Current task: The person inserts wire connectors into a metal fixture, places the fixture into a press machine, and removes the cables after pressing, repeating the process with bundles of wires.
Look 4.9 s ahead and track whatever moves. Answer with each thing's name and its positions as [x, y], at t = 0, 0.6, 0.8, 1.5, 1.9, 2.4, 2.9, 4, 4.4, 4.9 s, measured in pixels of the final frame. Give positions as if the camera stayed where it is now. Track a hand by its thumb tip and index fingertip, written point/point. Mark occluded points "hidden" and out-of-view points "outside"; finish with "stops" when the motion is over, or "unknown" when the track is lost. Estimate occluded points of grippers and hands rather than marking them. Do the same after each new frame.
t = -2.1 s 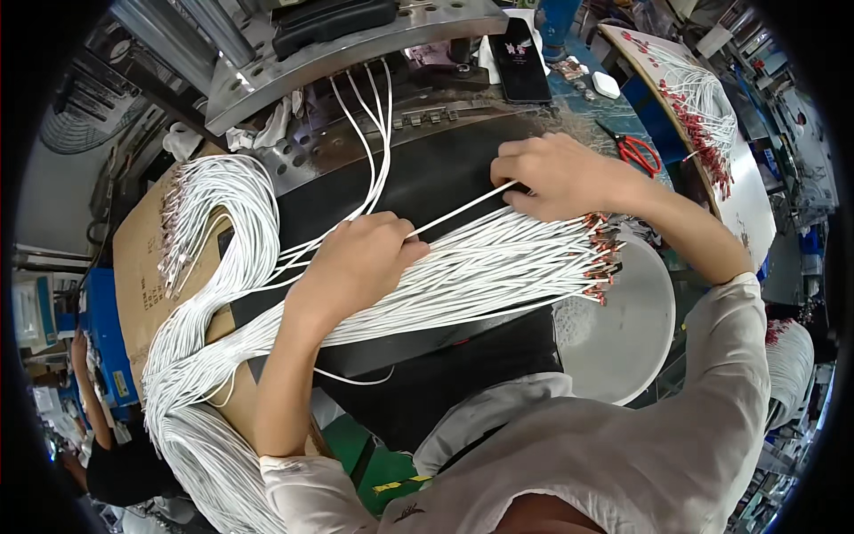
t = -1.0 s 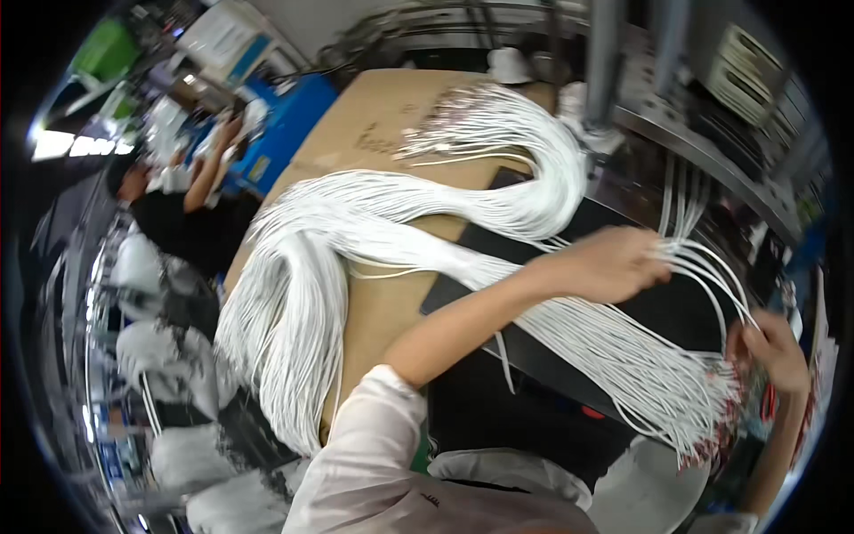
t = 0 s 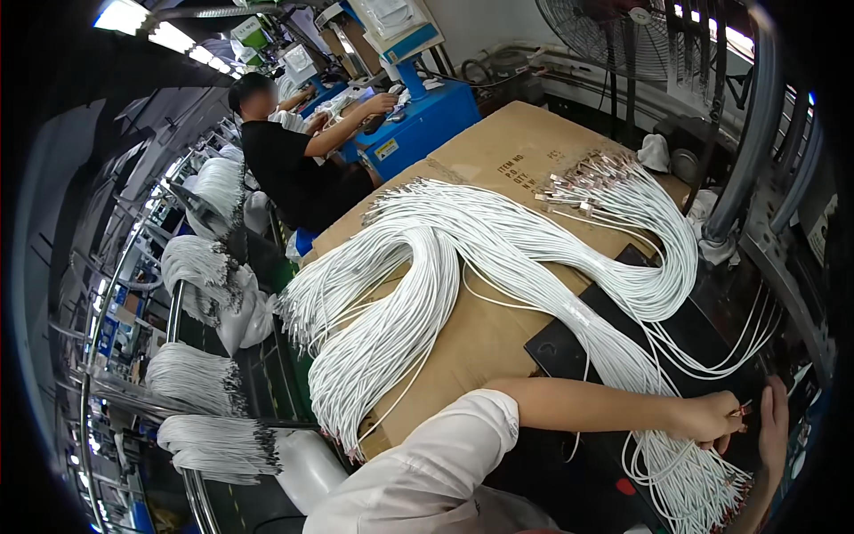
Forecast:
bunch of four white cables: [701, 434] [720, 470] [718, 469] [718, 471] [723, 469] [722, 471] [724, 480] [728, 468] [727, 476] [719, 484]
metal fixture bar: hidden [779, 428] [795, 409] [785, 403] [790, 418] [785, 411] [781, 433] [768, 435] [763, 446] [756, 431]
left hand: [738, 429]/[729, 438] [750, 460]/[745, 462] [744, 464]/[741, 459] [746, 453]/[742, 450] [753, 448]/[737, 458] [764, 440]/[742, 454] [758, 453]/[732, 470] [750, 449]/[736, 460] [748, 453]/[735, 463] [734, 440]/[724, 436]
right hand: [764, 388]/[776, 367] [781, 436]/[778, 438] [784, 437]/[778, 434] [777, 430]/[769, 429] [777, 439]/[776, 434] [787, 436]/[778, 431] [769, 452]/[768, 450] [758, 457]/[767, 443] [751, 468]/[761, 453] [749, 459]/[758, 437]

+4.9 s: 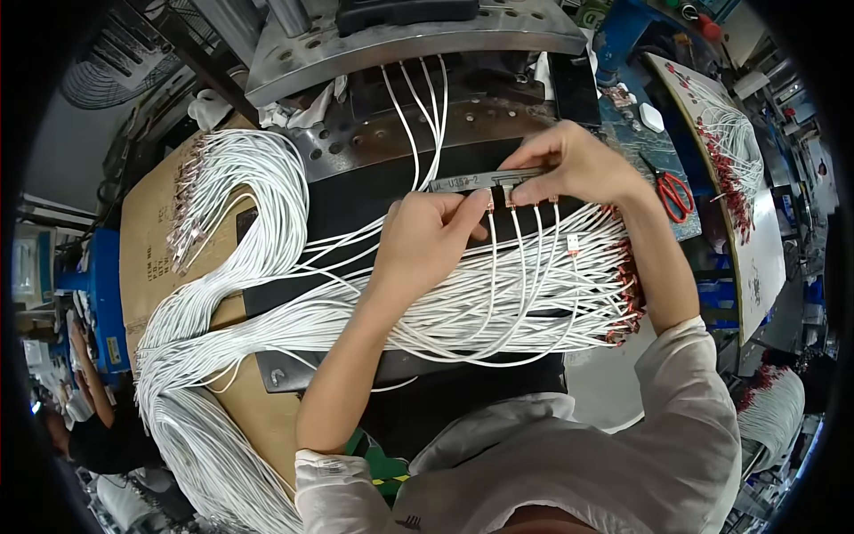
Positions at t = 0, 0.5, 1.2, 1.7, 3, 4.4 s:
bunch of four white cables: [427, 127] [419, 96] hidden hidden hidden hidden
bunch of four white cables: [523, 254] [526, 228] [526, 228] [519, 230] [454, 148] [372, 130]
left hand: [480, 215]/[471, 222] [451, 115]/[438, 110] [360, 209]/[345, 177] [562, 271]/[542, 237] [470, 78]/[421, 58] [391, 358]/[379, 346]
right hand: [521, 199]/[505, 175] [465, 54]/[463, 42] [495, 115]/[492, 104] [557, 169]/[552, 157] [495, 43]/[479, 37] [565, 325]/[541, 314]

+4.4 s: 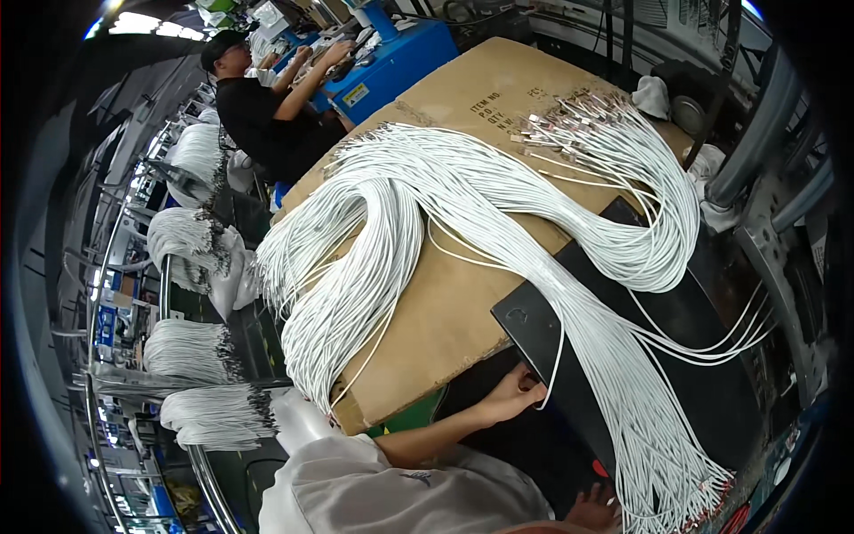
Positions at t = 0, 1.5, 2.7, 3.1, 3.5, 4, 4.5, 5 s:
bunch of four white cables: hidden hidden [696, 428] [717, 395] [712, 417] [712, 411] [736, 417] [743, 415]
left hand: [545, 383]/[542, 364] [414, 456]/[405, 453] [668, 402]/[665, 378] [699, 385]/[689, 368] [692, 398]/[687, 374] [684, 383]/[681, 368] [692, 386]/[687, 369] [705, 381]/[693, 367]
right hand: [612, 503]/[613, 480] [412, 446]/[409, 438] [717, 508]/[738, 481] [705, 434]/[714, 426] [713, 469]/[727, 458] [592, 472]/[621, 443] [750, 462]/[756, 463] [774, 441]/[777, 439]

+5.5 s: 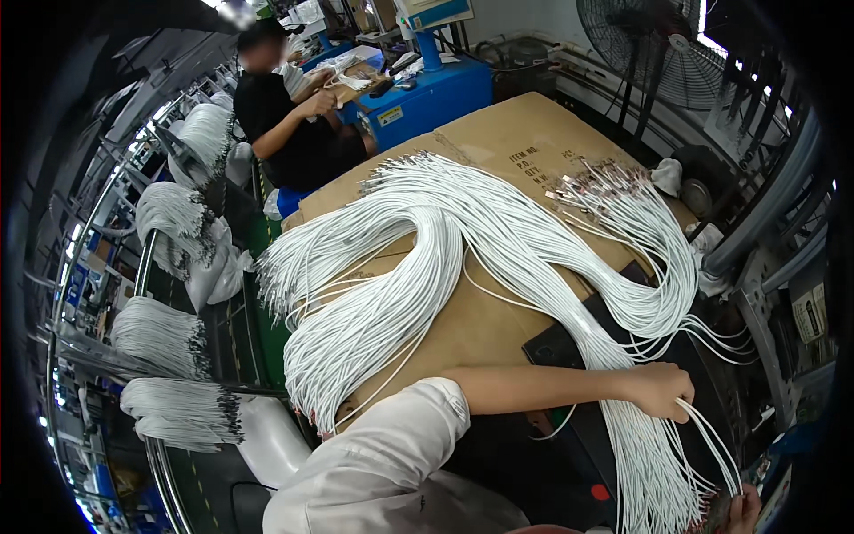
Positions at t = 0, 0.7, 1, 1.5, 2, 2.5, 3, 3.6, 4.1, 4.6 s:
bunch of four white cables: [710, 441] [678, 434] [684, 441] [679, 445] [682, 443] [681, 447] [686, 450] [690, 457] stops
metal fixture bar: hidden [736, 389] [724, 393] [729, 391] [734, 388] [735, 408] [733, 412] [732, 421] [735, 426] [725, 424]
left hand: [683, 415]/[682, 407] [701, 433]/[698, 437] [705, 435]/[708, 433] [692, 442]/[695, 432] [698, 443]/[692, 435] [695, 439]/[685, 429] [710, 428]/[698, 430] [708, 442]/[699, 447] [707, 442]/[702, 445] [707, 437]/[693, 448]
right hand: [739, 500]/[740, 493] [732, 425]/[743, 406] [719, 418]/[730, 408] [728, 425]/[728, 421] [727, 417]/[718, 420] [730, 426]/[724, 421] [715, 437]/[719, 422] [704, 455]/[716, 433] [719, 447]/[727, 433] [714, 441]/[721, 429]

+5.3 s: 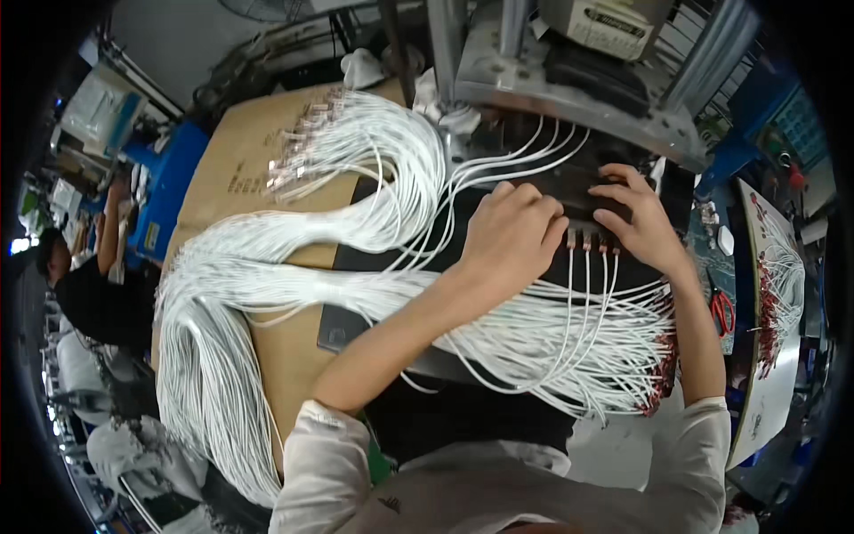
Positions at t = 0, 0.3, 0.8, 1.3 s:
bunch of four white cables: [531, 158] [499, 152] [538, 179] [408, 174]
metal fixture bar: [587, 227] [566, 239] stops
left hand: [566, 210]/[555, 205] [545, 165]/[544, 156] [592, 190]/[581, 189] [443, 176]/[435, 155]
right hand: [603, 211]/[601, 188] [598, 123]/[595, 115] [628, 140]/[628, 126] [608, 170]/[609, 169]

